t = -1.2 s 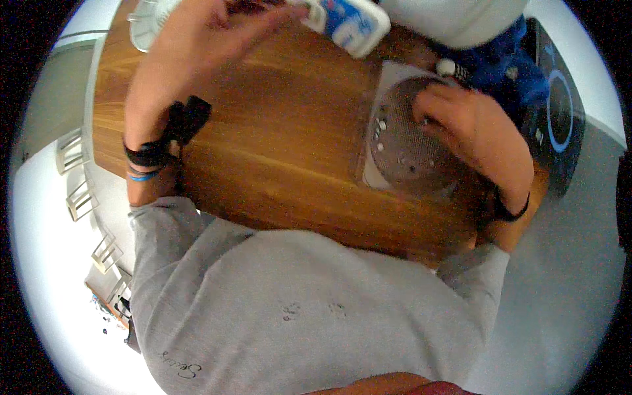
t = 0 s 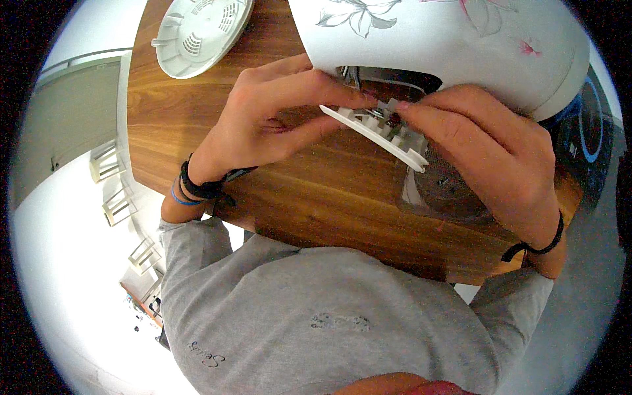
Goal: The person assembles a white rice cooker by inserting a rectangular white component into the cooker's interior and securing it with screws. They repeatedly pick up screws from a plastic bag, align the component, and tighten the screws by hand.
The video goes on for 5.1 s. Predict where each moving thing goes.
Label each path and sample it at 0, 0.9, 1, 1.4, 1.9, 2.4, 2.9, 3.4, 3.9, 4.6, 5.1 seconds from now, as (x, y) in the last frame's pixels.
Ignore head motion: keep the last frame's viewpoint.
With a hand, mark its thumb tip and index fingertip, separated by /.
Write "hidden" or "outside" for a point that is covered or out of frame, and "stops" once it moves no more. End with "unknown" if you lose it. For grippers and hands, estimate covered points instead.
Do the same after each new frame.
white control panel with blue label: (375, 134) (387, 121) (386, 118) (384, 122) (378, 136) (370, 116) (362, 74) (369, 21) outside outside outside
left hand: (338, 120)/(362, 103) (344, 113)/(375, 87) (341, 112)/(371, 84) (339, 116)/(357, 92) (333, 118)/(358, 100) (325, 107)/(342, 81) (312, 73)/(329, 33) (330, 79)/outside unknown
right hand: (442, 144)/(419, 113) (427, 125)/(407, 98) (428, 122)/(407, 95) (431, 129)/(411, 103) (445, 142)/(423, 115) (439, 123)/(417, 93) (434, 84)/(411, 57) (426, 48)/(409, 21) outside outside outside

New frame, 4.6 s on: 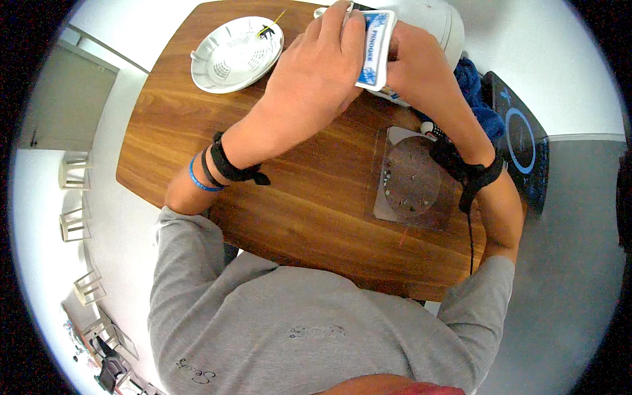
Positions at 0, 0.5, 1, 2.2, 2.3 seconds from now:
white control panel with blue label: (369, 47) (374, 37) (366, 34) (347, 33) (347, 33)
left hand: (344, 53)/(357, 5) (343, 46)/(363, 2) (335, 43)/(354, 4) (320, 40)/(344, 4) (320, 40)/(344, 5)
right hand: (365, 58)/(367, 40) (365, 52)/(369, 41) (382, 80)/(376, 69) (395, 103)/(377, 87) (395, 103)/(377, 87)

